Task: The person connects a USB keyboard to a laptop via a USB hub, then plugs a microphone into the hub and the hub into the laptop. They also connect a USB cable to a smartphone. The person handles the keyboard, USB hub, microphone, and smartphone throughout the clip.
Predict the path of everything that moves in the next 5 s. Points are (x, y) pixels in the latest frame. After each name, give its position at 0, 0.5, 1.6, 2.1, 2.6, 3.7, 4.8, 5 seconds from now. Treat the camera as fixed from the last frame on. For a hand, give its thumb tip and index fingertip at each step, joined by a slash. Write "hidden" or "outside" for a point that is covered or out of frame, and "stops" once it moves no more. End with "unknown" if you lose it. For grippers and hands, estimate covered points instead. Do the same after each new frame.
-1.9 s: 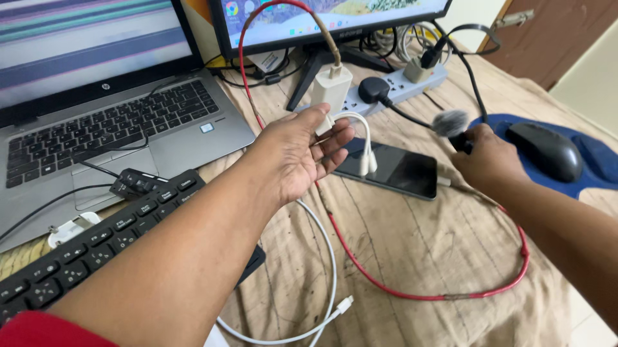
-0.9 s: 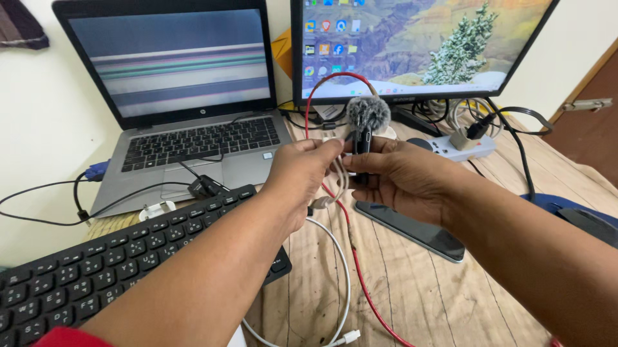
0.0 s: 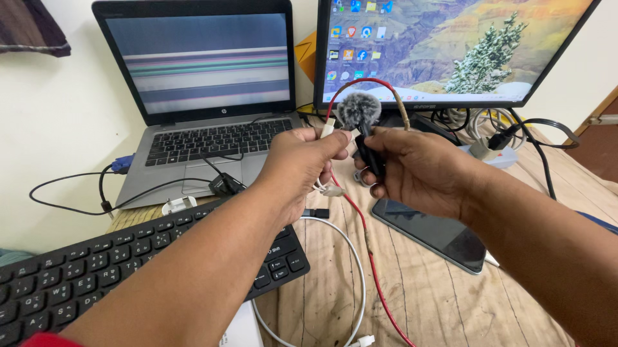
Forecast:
small black microphone with furry windscreen: (364, 130) (363, 136) (366, 130) (363, 128) (360, 131) (285, 116) (387, 204) (378, 211)
short white split USB cable: (328, 164) (327, 165) (314, 177) (323, 173) (316, 175) (325, 152) (359, 157) (350, 164)
black external keyboard: (130, 280) (130, 280) (130, 280) (130, 280) (130, 280) (130, 280) (130, 280) (139, 305)
left hand: (348, 136)/(344, 149) (346, 143)/(339, 156) (348, 135)/(340, 147) (350, 133)/(339, 140) (347, 135)/(338, 142) (311, 137)/(310, 130) (272, 177)/(267, 165) (276, 205)/(272, 204)
right hand: (372, 136)/(361, 148) (365, 147)/(357, 156) (377, 122)/(360, 135) (370, 121)/(353, 140) (366, 126)/(349, 141) (342, 127)/(334, 132) (343, 134)/(341, 136) (335, 143)/(334, 145)

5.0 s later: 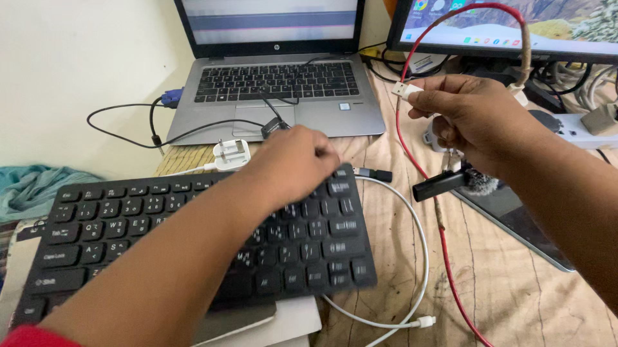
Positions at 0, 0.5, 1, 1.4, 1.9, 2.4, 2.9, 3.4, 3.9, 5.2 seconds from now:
small black microphone with furry windscreen: (456, 183) (396, 181) (369, 179) (358, 175) (346, 169) stops
short white split USB cable: (430, 123) (345, 142) (321, 157) (315, 157) (317, 155) (321, 157) hidden hidden hidden (382, 170)
black USB hub with cable: (276, 129) (298, 149) (297, 147) (296, 147) (297, 146) (301, 146) (303, 149) (303, 152) (293, 142) (290, 147)
left hand: (336, 160)/(330, 158) (290, 152)/(291, 156) (285, 150)/(290, 154) (283, 147)/(287, 151) (281, 144)/(281, 143) (280, 145)/(281, 145) (277, 145)/(280, 142) (279, 148)/(284, 142) (196, 86)/(197, 87) (168, 45)/(172, 51)
right hand: (417, 96)/(413, 99) (340, 143)/(344, 136) (325, 160)/(324, 152) (320, 158)/(314, 151) (320, 157)/(320, 155) (320, 158)/(334, 151) (314, 159)/(334, 150) (315, 166)/(330, 153) (310, 159)/(330, 155) (319, 139)/(334, 144)

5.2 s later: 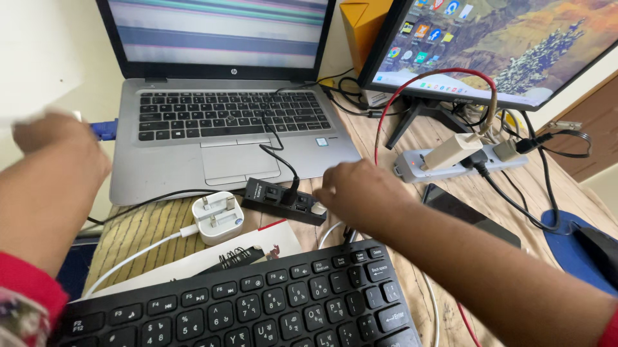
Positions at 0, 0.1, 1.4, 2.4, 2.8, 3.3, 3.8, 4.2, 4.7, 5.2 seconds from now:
black USB hub with cable: (284, 202) (284, 202) (282, 203) (349, 215) (354, 218) (341, 211) (340, 215) (340, 218) (342, 218) (341, 223)
left hand: (95, 74)/(101, 80) (125, 35)/(130, 44) (242, 150)/(228, 154) (313, 170)/(308, 185) (289, 140)/(284, 156) (261, 147)/(245, 135) (229, 135)/(224, 136) (129, 162)/(107, 157) (121, 161)/(103, 168) (128, 161)/(105, 160)
right hand: (320, 194)/(331, 196) (320, 173)/(333, 173) (608, 16)/(596, 30) (603, 19)/(588, 30) (500, 9)/(490, 20) (369, 42)/(362, 52) (351, 100)/(354, 105) (354, 115)/(355, 123) (348, 114)/(351, 125) (354, 133)/(352, 138)

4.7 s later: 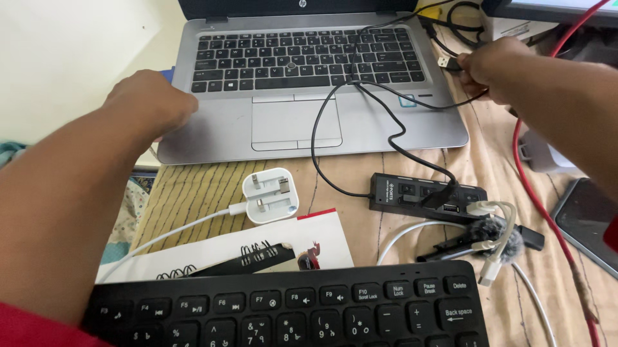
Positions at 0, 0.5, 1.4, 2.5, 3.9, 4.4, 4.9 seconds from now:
left hand: (184, 108)/(169, 113) (192, 108)/(173, 105) (193, 104)/(171, 111) (195, 102)/(180, 110) (200, 109)/(174, 106) (199, 115)/(177, 107) (267, 109)/(255, 101)
right hand: (461, 55)/(462, 72) (464, 83)/(460, 90) (457, 77)/(456, 87) (457, 61)/(456, 69) (457, 68)/(465, 64) (471, 90)/(474, 62) (489, 180)/(469, 159)

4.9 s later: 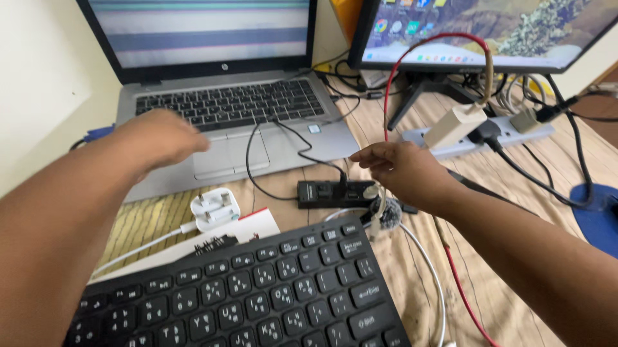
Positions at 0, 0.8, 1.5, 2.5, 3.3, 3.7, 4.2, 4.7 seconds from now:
small black microphone with furry windscreen: (382, 215) (382, 215) (401, 192) (386, 220) (354, 149) (208, 131) (52, 198) (77, 247)
short white split USB cable: (380, 202) (380, 202) (386, 165) (377, 200) (391, 94) (282, 93) (133, 147) (89, 184)
black USB hub with cable: (336, 194) (338, 195) (348, 198) (350, 196) (345, 199) (345, 199) hidden hidden
left hand: (205, 147)/(194, 143) (323, 192)/(300, 191) (365, 174)/(360, 170) (321, 220)/(332, 186) (357, 144)/(345, 146) (216, 93)/(220, 114) (67, 164)/(78, 171) (58, 149)/(79, 143)
right hand: (375, 171)/(360, 160) (383, 207)/(380, 172) (399, 161)/(390, 146) (377, 198)/(371, 184) (377, 56)/(366, 64) (274, 76)/(272, 88) (134, 122)/(133, 129) (88, 162)/(89, 171)

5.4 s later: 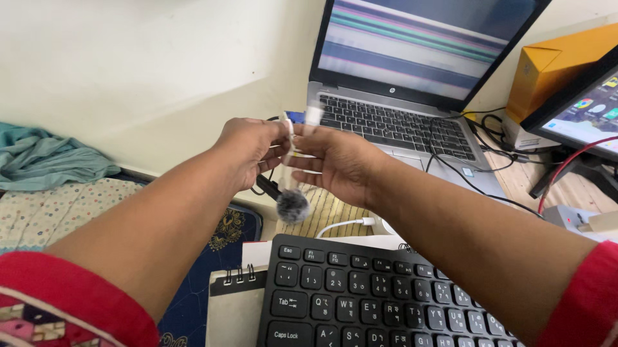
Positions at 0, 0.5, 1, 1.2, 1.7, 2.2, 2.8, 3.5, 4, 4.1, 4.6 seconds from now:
small black microphone with furry windscreen: (284, 200) (272, 200) (269, 182) (266, 175) (272, 173) (282, 173) (284, 178) (269, 162) (278, 155) stops
short white split USB cable: (290, 145) (276, 155) (276, 145) (275, 140) (279, 136) (284, 139) (285, 143) (287, 134) (285, 134) stops
left hand: (290, 124)/(288, 130) (281, 144)/(286, 149) (286, 131)/(290, 133) (278, 123)/(285, 129) (286, 124)/(285, 125) (295, 126)/(291, 130) (295, 133)/(293, 145) (282, 134)/(282, 137) (276, 141)/(280, 131) (273, 146)/(280, 130) (264, 132)/(274, 136)
right hand: (297, 140)/(285, 136) (319, 179)/(313, 153) (330, 193)/(311, 163) (330, 193)/(311, 162) (334, 191)/(311, 163) (335, 194)/(311, 163) (339, 194)/(310, 163) (335, 193)/(312, 166) (339, 193)/(314, 165) (339, 194)/(313, 165) (334, 193)/(317, 166)

